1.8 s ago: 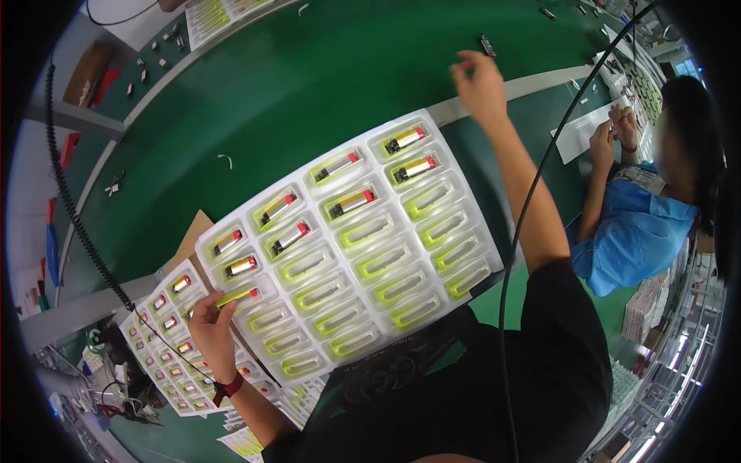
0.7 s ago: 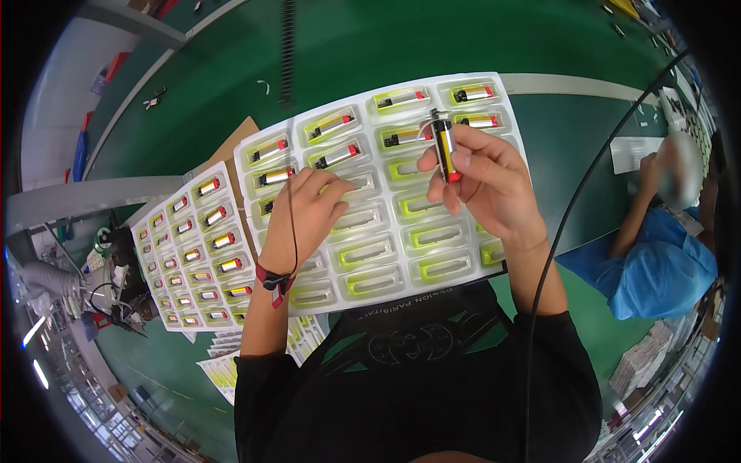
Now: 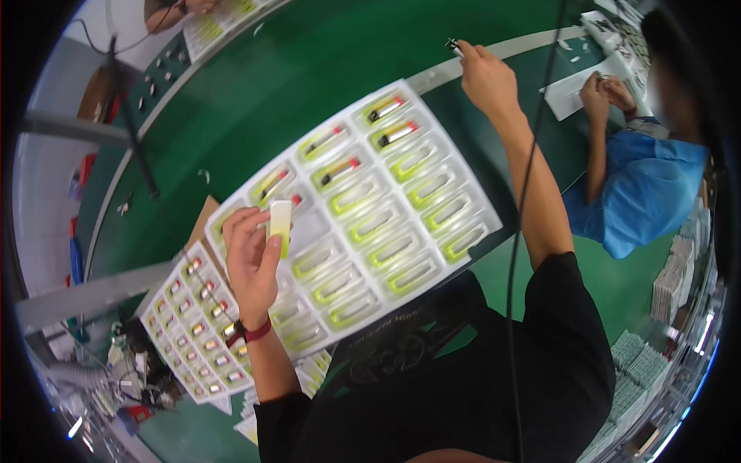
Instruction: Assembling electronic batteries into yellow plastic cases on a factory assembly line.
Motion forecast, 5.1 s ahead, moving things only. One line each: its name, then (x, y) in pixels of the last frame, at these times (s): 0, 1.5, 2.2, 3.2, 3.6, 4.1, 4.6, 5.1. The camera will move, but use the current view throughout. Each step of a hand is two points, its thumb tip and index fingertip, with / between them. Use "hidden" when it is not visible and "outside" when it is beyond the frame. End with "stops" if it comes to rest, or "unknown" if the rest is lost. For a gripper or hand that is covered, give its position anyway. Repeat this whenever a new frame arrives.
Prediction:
silver battery with red cap: (456, 49) (348, 220) (360, 226) (340, 228) (341, 227) hidden hidden hidden
yellow plastic case: (279, 228) (308, 248) (323, 248) (339, 234) (345, 230) (353, 224) (347, 204) (318, 206)
left hand: (274, 239)/(266, 214) (334, 232)/(320, 216) (360, 271)/(314, 215) (359, 249)/(332, 213) (361, 248)/(336, 214) (347, 233)/(342, 213) (339, 215)/(334, 201) (302, 221)/(304, 203)
right hand: (466, 67)/(459, 49) (380, 221)/(349, 204) (385, 240)/(378, 207) (376, 235)/(365, 195) (369, 222)/(362, 189) (371, 228)/(365, 203) (362, 212)/(362, 194) (331, 209)/(338, 190)

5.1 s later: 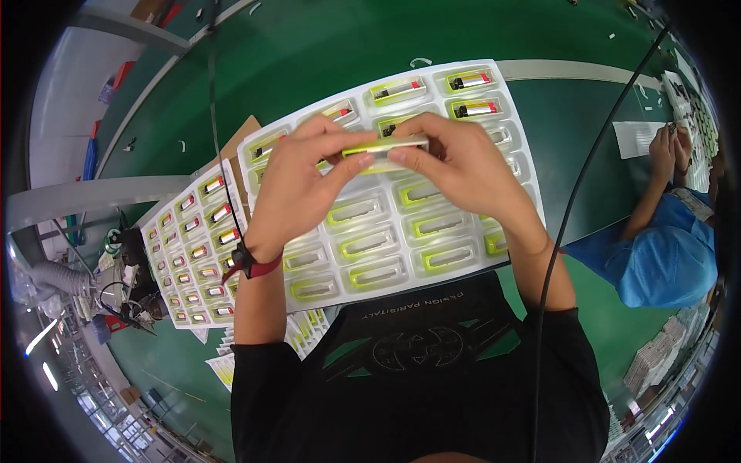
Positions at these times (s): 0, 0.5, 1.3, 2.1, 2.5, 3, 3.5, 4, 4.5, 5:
silver battery with red cap: hidden (352, 182) hidden hidden hidden hidden (426, 129) stops
yellow plastic case: (384, 150) (348, 186) hidden hidden hidden hidden hidden hidden hidden hidden
silver battery with red cap: outside outside outside (489, 177) (452, 184) (457, 177) (490, 135) (516, 152) (484, 152) (482, 159)
yellow plastic case: (417, 153) (417, 153) (417, 153) (403, 184) (399, 205) (382, 195) (392, 172) (383, 167) (388, 172) (391, 178)
left hand: (360, 162)/(367, 143) (329, 186)/(329, 179) (405, 177)/(410, 151) (379, 177)/(387, 154) (397, 206)/(395, 158) (379, 188)/(379, 155) (390, 198)/(360, 123) (368, 164)/(362, 136) (367, 167)/(362, 140) (375, 175)/(364, 147)
right hand: (399, 157)/(408, 141) (543, 67)/(545, 60) (534, 6)/(539, 0) (468, 188)/(458, 143) (465, 195)/(448, 147) (446, 197)/(444, 149) (445, 166)/(455, 119) (435, 175)/(453, 138) (459, 196)/(461, 135) (469, 179)/(465, 141)

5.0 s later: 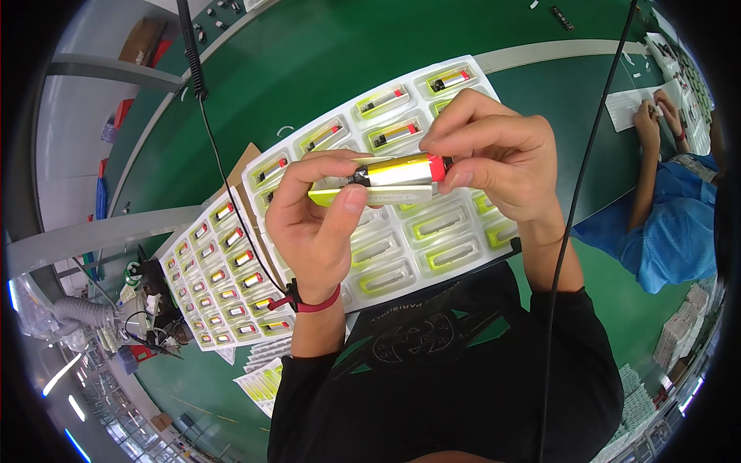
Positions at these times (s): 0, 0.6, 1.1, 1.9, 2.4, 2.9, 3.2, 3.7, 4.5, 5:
silver battery with red cap: (399, 172) (424, 185) (418, 190) (411, 173) (400, 176) hidden hidden hidden (405, 220) hidden
yellow plastic case: (373, 190) (391, 192) (403, 196) (406, 177) (398, 174) (395, 175) (401, 171) (409, 214) (411, 233) (397, 198)
left hand: (357, 189)/(345, 166) (394, 212)/(365, 161) (410, 217)/(392, 171) (409, 197)/(391, 160) (403, 196)/(386, 165) (388, 185)/(382, 157) (393, 184)/(389, 160) (399, 220)/(399, 199) (394, 217)/(366, 181) (388, 204)/(378, 176)
right hand: (443, 181)/(431, 147) (452, 196)/(443, 158) (441, 203)/(434, 166) (433, 173)/(441, 146) (422, 160)/(430, 137) (415, 184)/(416, 157) (421, 183)/(426, 163) (437, 220)/(423, 189) (427, 255)/(439, 215) (425, 212)/(415, 178)

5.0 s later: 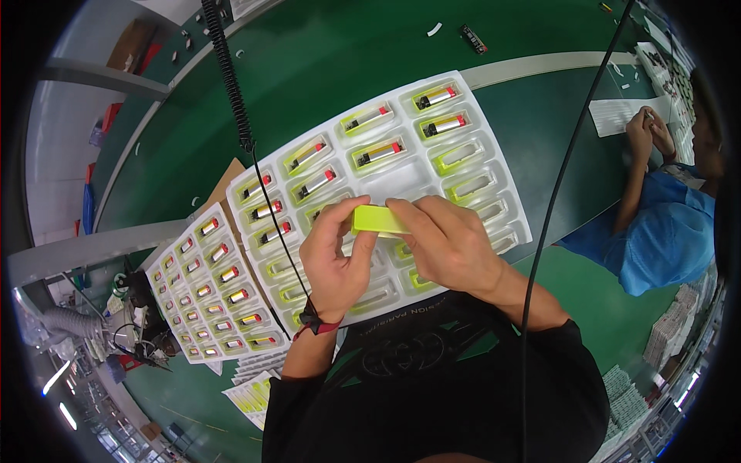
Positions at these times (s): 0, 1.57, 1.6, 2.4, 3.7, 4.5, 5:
yellow plastic case: (380, 220) hidden hidden hidden (401, 181) stops
silver battery with red cap: (474, 39) (516, 121) (523, 125) (462, 184) (412, 209) hidden hidden
yellow plastic case: (456, 155) hidden hidden (407, 188) (409, 212) (398, 198) (402, 203)
left hand: (371, 227)/(360, 199) (449, 167)/(459, 147) (453, 167)/(466, 146) (364, 184)/(381, 147) (406, 237)/(396, 196) (396, 211)/(395, 189) (395, 208)/(395, 190)
right hand: (408, 234)/(397, 202) (518, 125)/(498, 107) (526, 129)/(506, 110) (483, 184)/(451, 152) (447, 220)/(441, 199) (420, 209)/(418, 189) (426, 209)/(426, 189)

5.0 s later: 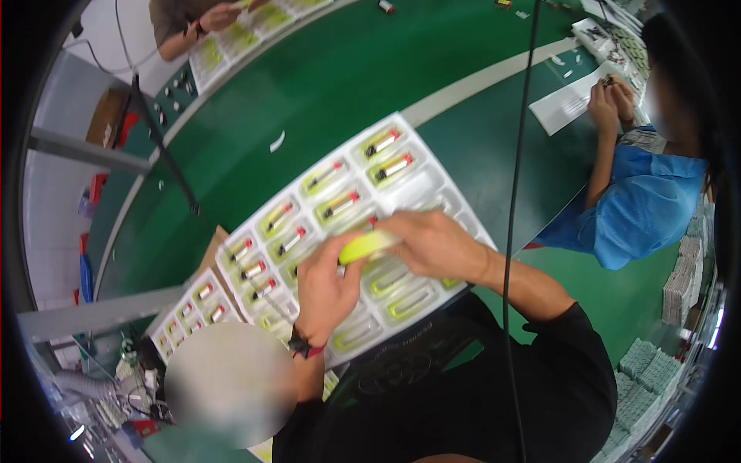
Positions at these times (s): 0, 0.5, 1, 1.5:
silver battery with red cap: hidden (396, 234) (420, 189) (411, 198)
yellow plastic case: (368, 245) (397, 235) (420, 190) (410, 199)
left hand: (360, 252)/(357, 235) (372, 255)/(368, 215) (251, 294)/(255, 297) (249, 299)/(255, 301)
right hand: (386, 247)/(383, 229) (406, 238)/(402, 227) (430, 181)/(426, 172) (417, 71)/(411, 70)

